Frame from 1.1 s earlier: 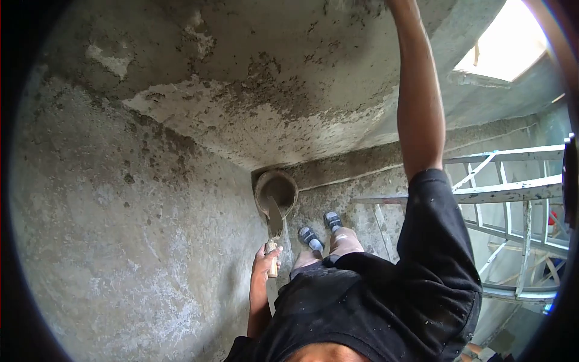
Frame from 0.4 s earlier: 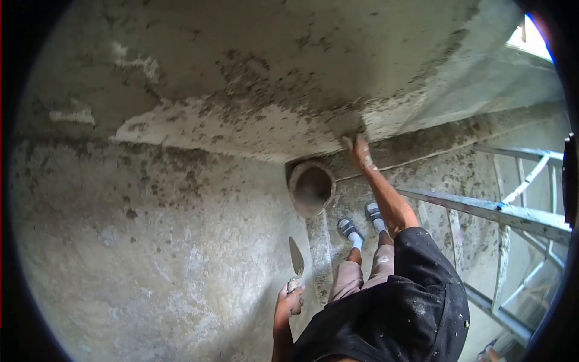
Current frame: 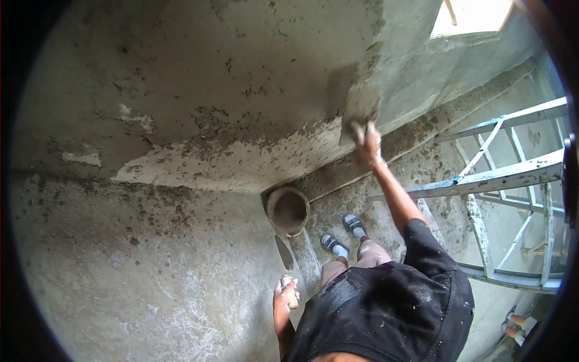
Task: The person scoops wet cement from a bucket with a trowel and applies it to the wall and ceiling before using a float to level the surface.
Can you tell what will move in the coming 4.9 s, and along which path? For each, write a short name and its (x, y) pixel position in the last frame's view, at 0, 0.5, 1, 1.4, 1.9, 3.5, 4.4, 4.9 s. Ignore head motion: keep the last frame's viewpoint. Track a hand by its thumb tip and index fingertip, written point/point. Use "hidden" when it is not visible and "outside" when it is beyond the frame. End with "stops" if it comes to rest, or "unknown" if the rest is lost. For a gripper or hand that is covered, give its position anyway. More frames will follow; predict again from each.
pointed trowel with wooden handle: (287, 262) (289, 232) (289, 221) (290, 223) (276, 241) (258, 253) (262, 236) (270, 235)
rectangular plastering float: (360, 116) outside outside (326, 101) (327, 151) (324, 195) (369, 196) (371, 197)
left hand: (295, 280)/(290, 279) (301, 252)/(294, 250) (302, 237)/(295, 235) (303, 241)/(293, 236) (296, 256)/(286, 255) (275, 268)/(268, 261) (275, 259)/(264, 250) (283, 255)/(274, 251)

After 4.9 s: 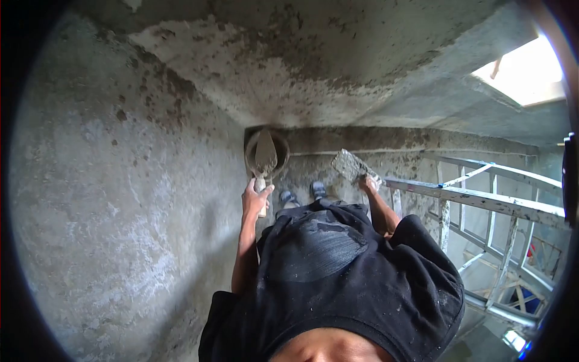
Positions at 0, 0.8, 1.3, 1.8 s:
pointed trowel with wooden handle: (265, 163) (307, 176) (313, 172) (312, 175)
rectangular plastering float: (356, 170) (357, 167) (372, 152) (359, 145)
left hand: (273, 187)/(261, 181) (311, 191)/(304, 191) (312, 186)/(308, 184) (311, 188)/(306, 186)
right hand: (356, 182)/(360, 182) (362, 163)/(362, 158) (371, 139)/(375, 143) (357, 145)/(359, 142)

